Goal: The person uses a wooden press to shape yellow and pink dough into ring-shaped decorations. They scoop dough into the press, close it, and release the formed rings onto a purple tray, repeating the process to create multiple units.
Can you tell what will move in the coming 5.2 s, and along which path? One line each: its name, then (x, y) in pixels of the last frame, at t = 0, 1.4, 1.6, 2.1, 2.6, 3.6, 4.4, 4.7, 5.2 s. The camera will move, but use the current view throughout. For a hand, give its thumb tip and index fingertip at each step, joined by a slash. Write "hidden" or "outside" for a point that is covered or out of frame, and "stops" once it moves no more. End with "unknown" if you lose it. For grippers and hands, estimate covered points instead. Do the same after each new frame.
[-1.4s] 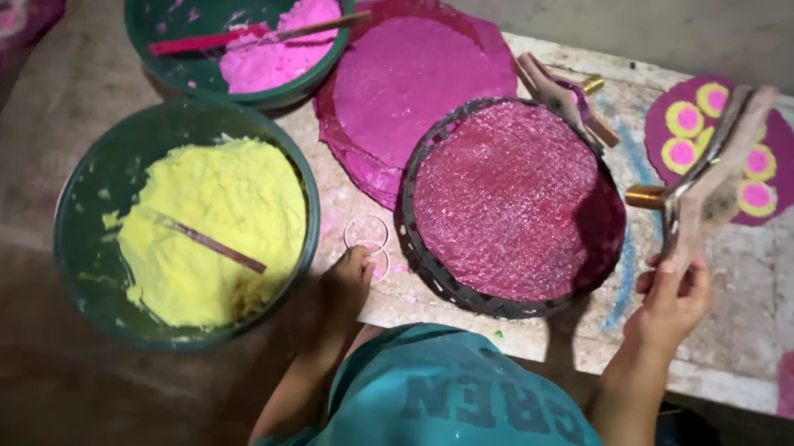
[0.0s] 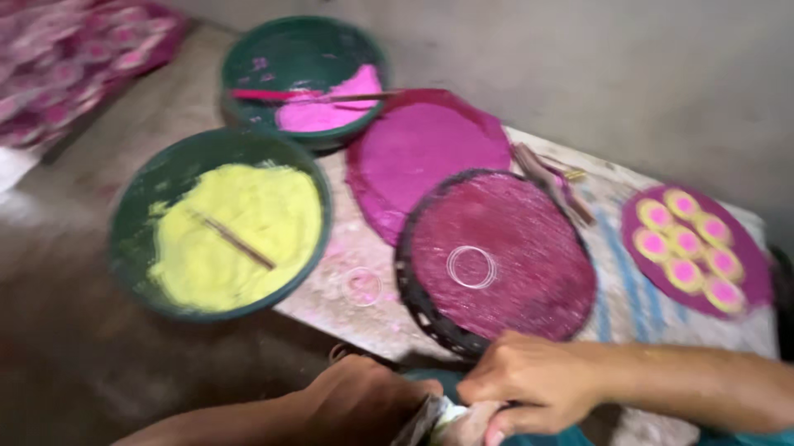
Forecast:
wooden press base with brass barrel: (428, 424) (108, 234) (106, 234) (102, 235) (117, 217) (210, 224) (140, 211) (172, 212) (120, 198)
wooden press plunger: (469, 427) (88, 172) (86, 171) (80, 174) (122, 156) (244, 163) (149, 152) (190, 145) (123, 126)
wooden-handled knife with yellow dough on blade: (233, 242) (219, 223) (232, 251) (217, 232) (231, 189) (238, 212) (233, 192) (229, 205) (198, 174)
left hand: (405, 416)/(415, 408) (135, 221)/(98, 208) (133, 221)/(95, 208) (128, 222)/(95, 210) (140, 203)/(102, 183) (221, 233)/(211, 199) (168, 199)/(125, 166) (192, 208)/(162, 168) (148, 181)/(117, 157)
right hand: outside/(504, 406) (215, 226)/(201, 219) (238, 250)/(206, 246) (225, 234)/(197, 226) (231, 173)/(208, 166) (233, 210)/(234, 201) (243, 171)/(233, 158) (223, 189)/(217, 182) (214, 168)/(180, 143)

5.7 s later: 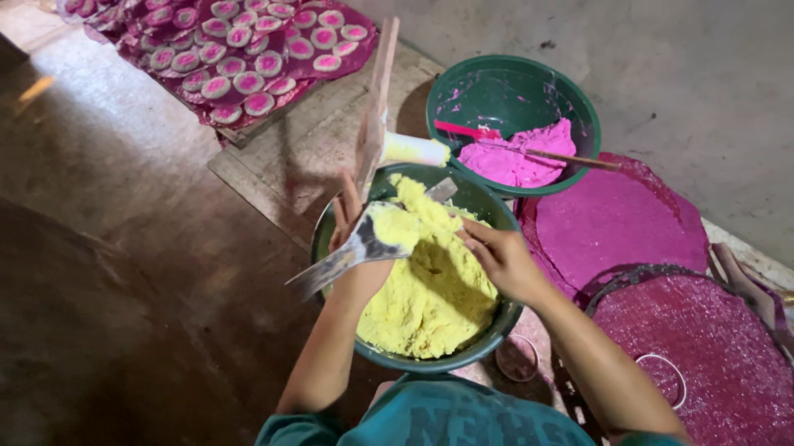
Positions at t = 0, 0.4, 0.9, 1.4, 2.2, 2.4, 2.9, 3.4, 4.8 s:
wooden press base with brass barrel: (387, 232) (341, 198) (538, 357) outside outside outside (682, 418) (676, 384) (761, 444)
wooden press plunger: (378, 146) (354, 138) (681, 343) outside outside outside (753, 432) (716, 382) outside
wooden-handled knife with yellow dough on blade: (447, 223) (428, 269) (390, 266) stops
white plastic ring mold: (659, 382) (659, 382) (659, 382) (659, 382) (704, 368) (714, 351) (714, 351) (714, 351) (676, 358)
left hand: (401, 238)/(390, 205) (364, 207)/(340, 172) (547, 388)/(561, 360) outside (657, 359)/(653, 351) (663, 387)/(667, 386) (676, 301)/(741, 295) (617, 274)/(635, 285) (659, 378)/(652, 324)
right hand: (466, 246)/(459, 228) (451, 288)/(439, 283) (735, 352)/(716, 262) outside outside outside outside (754, 420)/outside outside

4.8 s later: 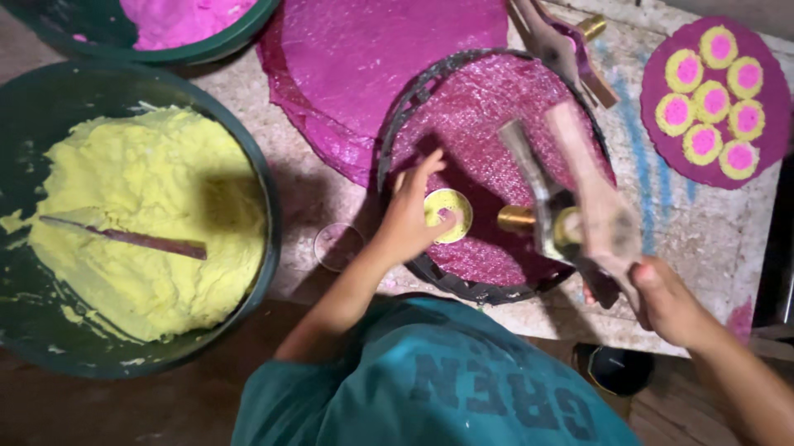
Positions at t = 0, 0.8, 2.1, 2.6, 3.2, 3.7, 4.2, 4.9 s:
wooden press base with brass barrel: (555, 224) (592, 204) (435, 152) (472, 152) (646, 182) (547, 254) (536, 434) (143, 390)
wooden press plunger: (605, 223) (653, 217) (458, 136) (503, 137) (689, 188) (600, 261) outside (3, 380)
white plastic ring mold: (447, 216) (442, 167) (432, 169) (432, 169) (442, 155) (458, 89) stops
left hand: (457, 217)/(440, 154) (444, 181)/(422, 123) (334, 53)/(360, 79) (390, 70)/(423, 78) (437, 190)/(454, 119) (548, 294)/(598, 237) (513, 436)/(518, 423) (168, 392)/(204, 357)
right hand: (636, 258)/(590, 278) (676, 273)/(582, 246) (485, 151)/(496, 165) (542, 150)/(553, 169) (699, 243)/(616, 226) (613, 332)/(637, 286) outside (51, 287)/outside

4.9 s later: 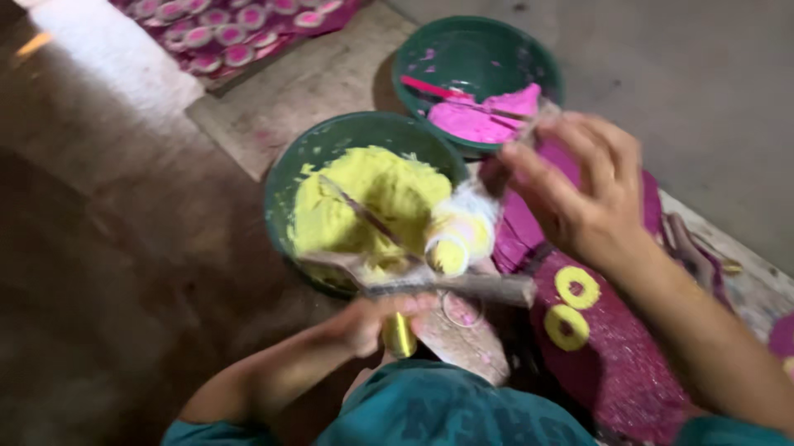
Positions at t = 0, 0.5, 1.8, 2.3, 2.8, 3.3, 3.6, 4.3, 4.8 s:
wooden press base with brass barrel: (397, 291) (247, 167) (353, 203) (352, 206) (327, 161) (325, 153) (294, 152) (487, 333) (610, 351)
wooden press plunger: (469, 217) (261, 107) (396, 159) (392, 169) (338, 110) (337, 103) (311, 88) (576, 392) (683, 394)
wooden-handled knife with yellow dough on blade: (362, 213) (379, 174) (398, 196) (395, 217) (382, 232) (398, 212) (423, 199) (389, 181) (389, 181)
left hand: (414, 301)/(436, 301) (276, 168)/(264, 152) (366, 215)/(371, 188) (362, 211)/(368, 181) (344, 162)/(320, 122) (350, 164)/(340, 135) (327, 165)/(325, 149) (493, 350)/(505, 327) (585, 369)/(624, 343)
right hand: (526, 196)/(525, 173) (405, 184)/(396, 175) (427, 188)/(420, 171) (423, 224)/(412, 206) (405, 236)/(392, 217) (409, 223)/(405, 206) (422, 224)/(418, 200) (590, 395)/(591, 366) outside/(644, 388)

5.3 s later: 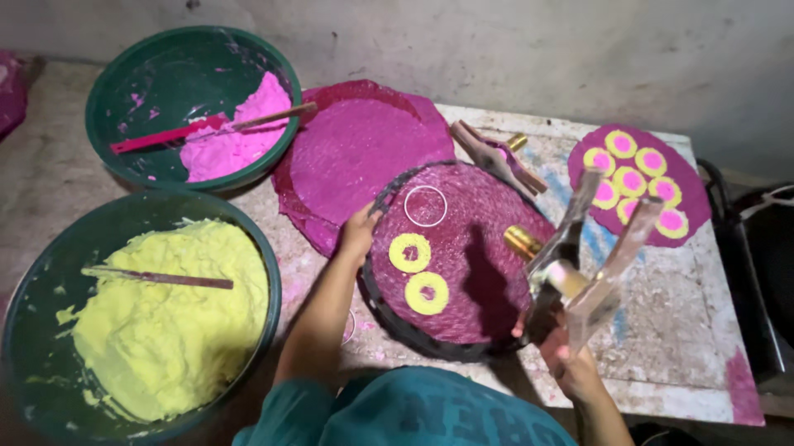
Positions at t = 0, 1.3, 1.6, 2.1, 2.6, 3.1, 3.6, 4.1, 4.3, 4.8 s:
wooden press base with brass barrel: (548, 266) (413, 306) (425, 272) (407, 274) (394, 257) (474, 254) (533, 237) (467, 239) (419, 240) (399, 226)
wooden press plunger: (593, 301) (454, 286) (451, 246) (421, 254) (412, 245) (504, 245) (572, 240) (502, 234) (443, 222) (417, 211)
white plastic ring mold: (426, 206) (426, 206) (426, 206) (426, 206) (426, 206) (426, 206) (407, 259) (396, 227) (388, 227) (388, 227)
left hand: (377, 215)/(379, 203) (327, 214)/(391, 190) (345, 198)/(361, 194) (322, 211)/(340, 213) (325, 187)/(336, 196) (394, 244)/(397, 209) (401, 280)/(401, 216) (412, 193)/(411, 180) (334, 153)/(368, 168) (325, 164)/(344, 179)
right hand: (563, 353)/(542, 307) (490, 308)/(461, 342) (488, 260)/(487, 303) (449, 268)/(464, 301) (435, 263)/(440, 274) (527, 264)/(512, 287) (589, 274)/(533, 270) (519, 257)/(491, 288) (472, 235)/(470, 271) (436, 219)/(453, 248)

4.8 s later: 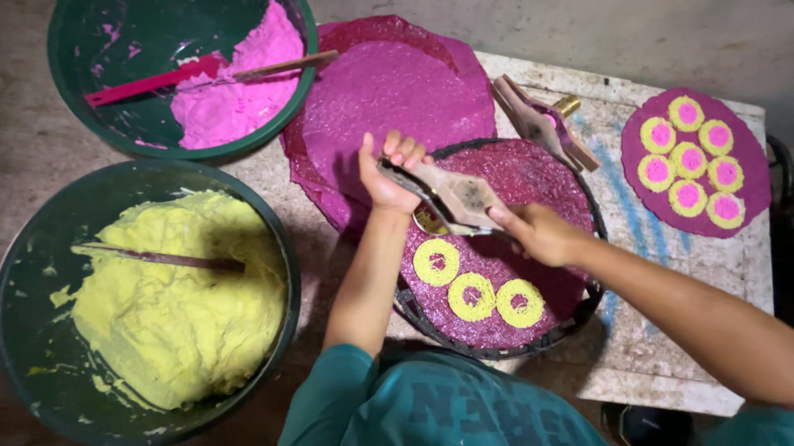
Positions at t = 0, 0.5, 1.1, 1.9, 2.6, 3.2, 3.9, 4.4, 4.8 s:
wooden press base with brass barrel: (449, 213) (439, 199) (607, 212) (566, 329) outside outside outside outside outside
wooden press plunger: (471, 197) (457, 185) (638, 216) (596, 362) outside outside outside outside outside
wooden-handled knife with yellow dough on blade: (161, 258) (161, 258) (161, 258) (161, 258) (161, 258) (147, 266) (145, 238) (130, 283) (135, 255)
white plastic ring mold: (433, 213) (433, 213) (441, 200) (472, 153) stops
left hand: (364, 135)/(387, 154) (361, 111)/(380, 135) (464, 222)/(433, 166) (593, 382)/(658, 311) outside (1, 407)/outside outside (20, 380)/outside (6, 380)/outside
right hand: (494, 209)/(505, 238) (481, 202)/(483, 214) (653, 260)/(594, 268) (624, 417)/(658, 361) outside (66, 314)/(27, 293) (93, 267)/(96, 258) (78, 350)/(81, 322) (104, 291)/(98, 283)

